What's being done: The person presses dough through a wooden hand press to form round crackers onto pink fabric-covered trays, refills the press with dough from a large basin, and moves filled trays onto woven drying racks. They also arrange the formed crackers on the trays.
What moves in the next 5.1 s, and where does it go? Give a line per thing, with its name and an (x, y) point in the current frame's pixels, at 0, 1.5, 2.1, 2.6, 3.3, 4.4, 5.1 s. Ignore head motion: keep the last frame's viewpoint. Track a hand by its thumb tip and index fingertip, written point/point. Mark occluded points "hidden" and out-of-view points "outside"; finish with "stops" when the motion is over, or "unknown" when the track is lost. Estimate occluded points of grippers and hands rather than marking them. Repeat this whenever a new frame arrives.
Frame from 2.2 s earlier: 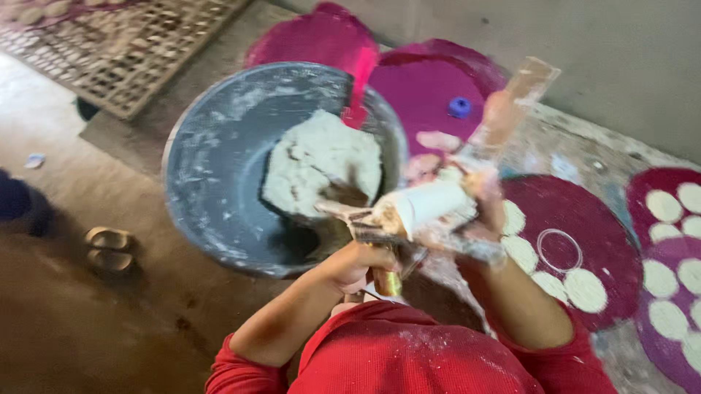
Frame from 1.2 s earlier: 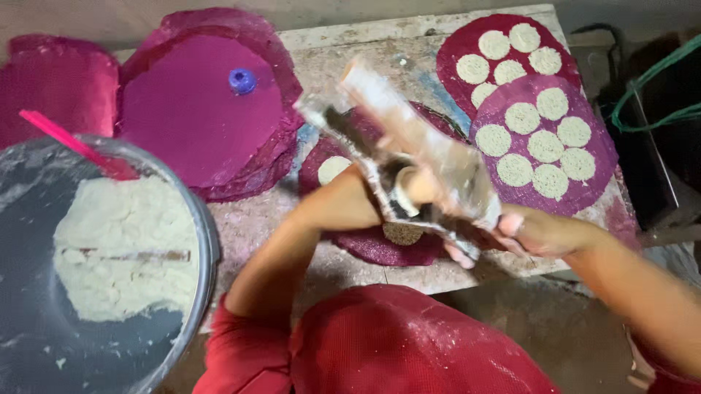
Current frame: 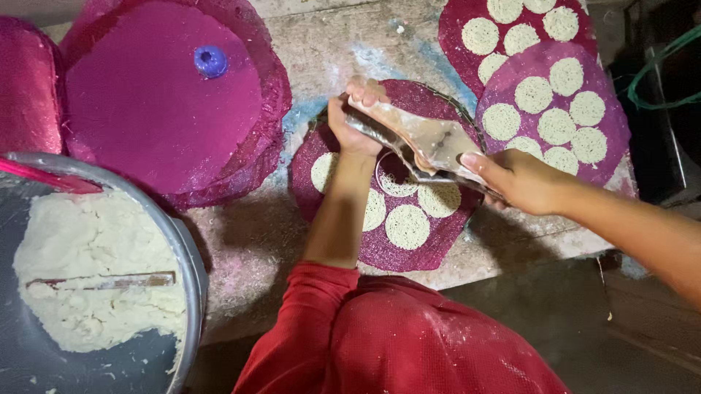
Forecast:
wooden hand press with brass cylinder: (427, 153) (451, 147) (558, 171) (555, 176) (555, 203) (407, 197) (392, 178)
white plastic ring mold: (398, 174) (398, 140) (376, 128) (369, 210) stops
round tray covered in magenta fabric: (386, 177) (386, 177) (386, 177) (420, 199) (411, 199) (413, 194) (413, 194)
left hand: (339, 92)/(352, 93) (378, 160)/(379, 152) (372, 153)/(351, 94) (337, 200)/(319, 174) (335, 216)/(299, 173) (290, 130)/(331, 141) (294, 127)/(315, 144)
right hand: (467, 157)/(489, 197) (481, 174)/(468, 187) (589, 235)/(534, 201) (579, 236)/(543, 192) (582, 257)/(536, 231) (451, 199)/(461, 241) (425, 184)/(447, 199)

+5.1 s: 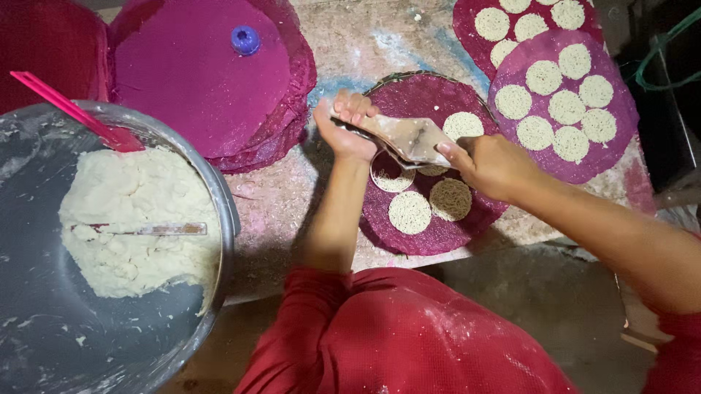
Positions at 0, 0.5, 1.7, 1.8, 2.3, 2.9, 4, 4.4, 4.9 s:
wooden hand press with brass cylinder: (411, 144) (407, 158) (202, 324) (212, 310) (23, 357) (37, 375) (113, 315) (115, 309) (42, 337)
flat wooden dough stick: (139, 229) (139, 229) (139, 229) (139, 229) (136, 241) (175, 232) (161, 253) (122, 318) (77, 321)
left hand: (320, 96)/(339, 113) (321, 106)/(334, 124) (132, 366)/(164, 335) (177, 348)/(205, 324) (86, 348)/(46, 342) (73, 347)/(5, 366) (131, 324)/(71, 305) (145, 314)/(117, 294) (77, 330)/(0, 322)
right hand: (443, 146)/(463, 166) (439, 160)/(457, 192) (361, 277)/(365, 255) (304, 212)/(300, 212) (183, 253)/(163, 241) (195, 217)/(185, 224) (171, 251)/(172, 239) (156, 291)/(136, 298) (123, 285)/(101, 286)

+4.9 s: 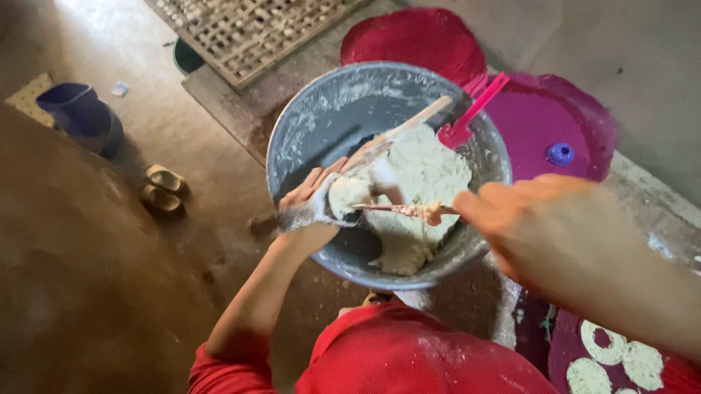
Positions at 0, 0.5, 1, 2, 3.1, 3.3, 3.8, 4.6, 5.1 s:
wooden hand press with brass cylinder: (350, 188) (358, 192) (324, 143) (328, 136) (572, 319) (606, 387) outside (650, 352) (638, 353)
flat wooden dough stick: (411, 209) (385, 206) (359, 209) (406, 160) (418, 178) stops
left hand: (361, 204)/(355, 162) (362, 208)/(358, 169) (333, 165)/(321, 134) (342, 191)/(342, 158) (514, 329)/(523, 299) (563, 375)/(575, 355) outside (630, 241)/(644, 253) (604, 251)/(592, 279)
right hand: (485, 226)/(469, 213) (419, 219)/(407, 208) (401, 233)/(388, 211) (423, 179)/(414, 157) outside/(674, 264) outside outside outside outside

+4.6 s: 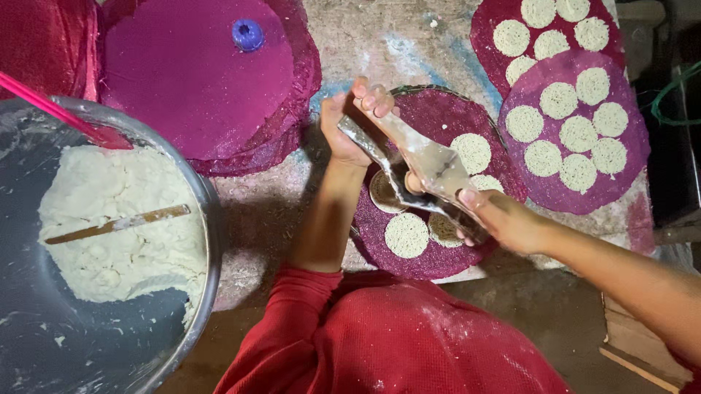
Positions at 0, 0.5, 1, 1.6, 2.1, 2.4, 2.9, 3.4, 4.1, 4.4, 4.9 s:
wooden hand press with brass cylinder: (425, 175) (438, 162) (503, 171) (575, 194) (557, 189) (546, 195) (449, 183) (464, 173) (371, 174) (382, 180) (364, 171)
white plastic ring mold: (390, 190) (390, 190) (394, 195) (393, 149) (373, 186) (373, 215) (351, 241) stops
round tray covered in magenta fabric: (436, 184) (436, 184) (436, 184) (436, 184) (429, 195) (427, 194) (435, 186) (414, 181) (418, 191) stops
left hand: (340, 96)/(357, 98) (356, 101)/(381, 122) (370, 200)/(380, 147) (384, 159)/(369, 99) (358, 194)/(367, 173) (367, 210)/(371, 206) (366, 155)/(365, 141) (332, 166)/(327, 139) (255, 123)/(274, 131) (277, 129)/(293, 139) (258, 111)/(277, 122)
right hand: (467, 191)/(464, 229) (480, 186)/(469, 205) (532, 224)/(484, 199) (589, 254)/(542, 215) (576, 249)/(530, 208) (555, 260)/(509, 209) (498, 215)/(479, 218) (518, 212)/(483, 211) (412, 175)/(430, 203) (414, 181)/(442, 211) (399, 180)/(409, 196)

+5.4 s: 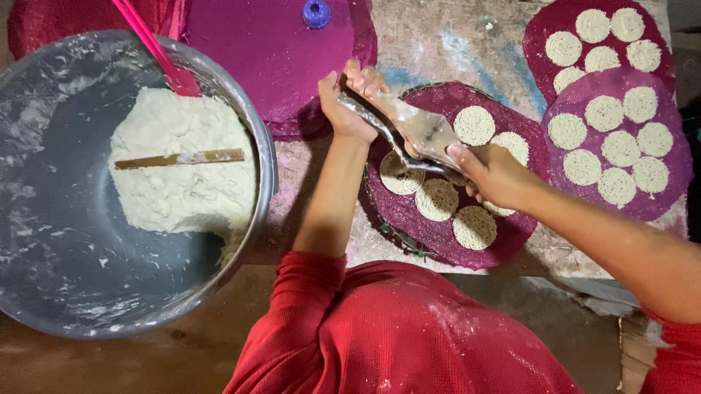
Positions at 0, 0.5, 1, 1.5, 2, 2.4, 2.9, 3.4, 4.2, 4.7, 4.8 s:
wooden hand press with brass cylinder: (422, 140) (413, 143) (529, 156) (556, 164) (567, 164) (569, 172) (457, 122) (448, 117) (456, 104) (371, 129) (346, 254)
white plastic ring mold: (402, 173) (402, 173) (401, 172) (400, 171) (419, 129) (422, 138) stops
left hand: (335, 71)/(350, 81) (347, 88)/(373, 90) (388, 195)/(400, 169) (401, 200)/(396, 137) (417, 155)/(416, 89) (411, 140)/(423, 103) (378, 49)/(394, 65) (374, 64)/(381, 81) (393, 39)/(396, 57) (388, 162)/(375, 115) (370, 255)/(373, 207)
right hand: (457, 149)/(468, 179) (452, 164)/(442, 163) (566, 199)/(511, 181) (585, 211)/(525, 195) (599, 212)/(531, 193) (596, 220)/(535, 208) (498, 124)/(501, 168) (480, 122)/(498, 153) (485, 111)/(505, 141) (446, 165)/(451, 132) (433, 285)/(428, 221)

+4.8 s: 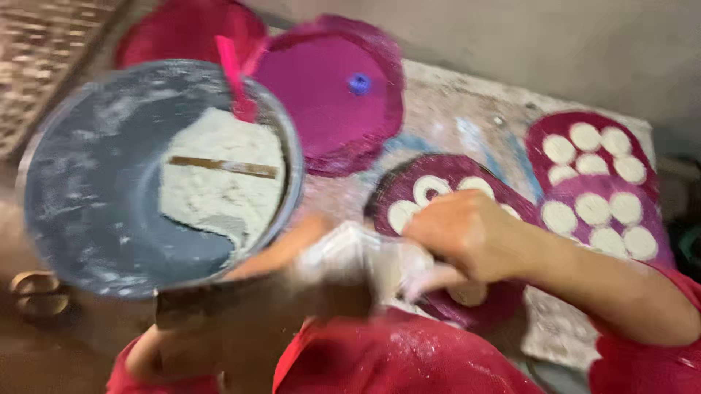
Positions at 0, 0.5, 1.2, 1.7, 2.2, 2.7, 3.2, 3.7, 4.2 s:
wooden hand press with brass cylinder: (345, 268) (220, 310) (110, 208) (104, 222) (80, 221) (156, 216) (111, 206) (123, 181) (178, 187)
flat wooden dough stick: (223, 166) (223, 166) (226, 162) (224, 218) (256, 230) (201, 186) (155, 174) (204, 172) (197, 188)
left hand: (365, 280)/(376, 238) (183, 324)/(213, 280) (143, 240)/(119, 218) (143, 239)/(127, 233) (126, 227)/(83, 210) (173, 229)/(143, 195) (142, 214)/(90, 186) (155, 195)/(116, 176) (179, 197)/(138, 168)
right hand: (417, 299)/(421, 245) (296, 292)/(308, 277) (268, 173)/(257, 151) (256, 211)/(247, 204) (281, 220)/(266, 228) (253, 163)/(258, 156) (227, 174)/(226, 163) (247, 181)/(236, 165) (220, 192)/(232, 186)

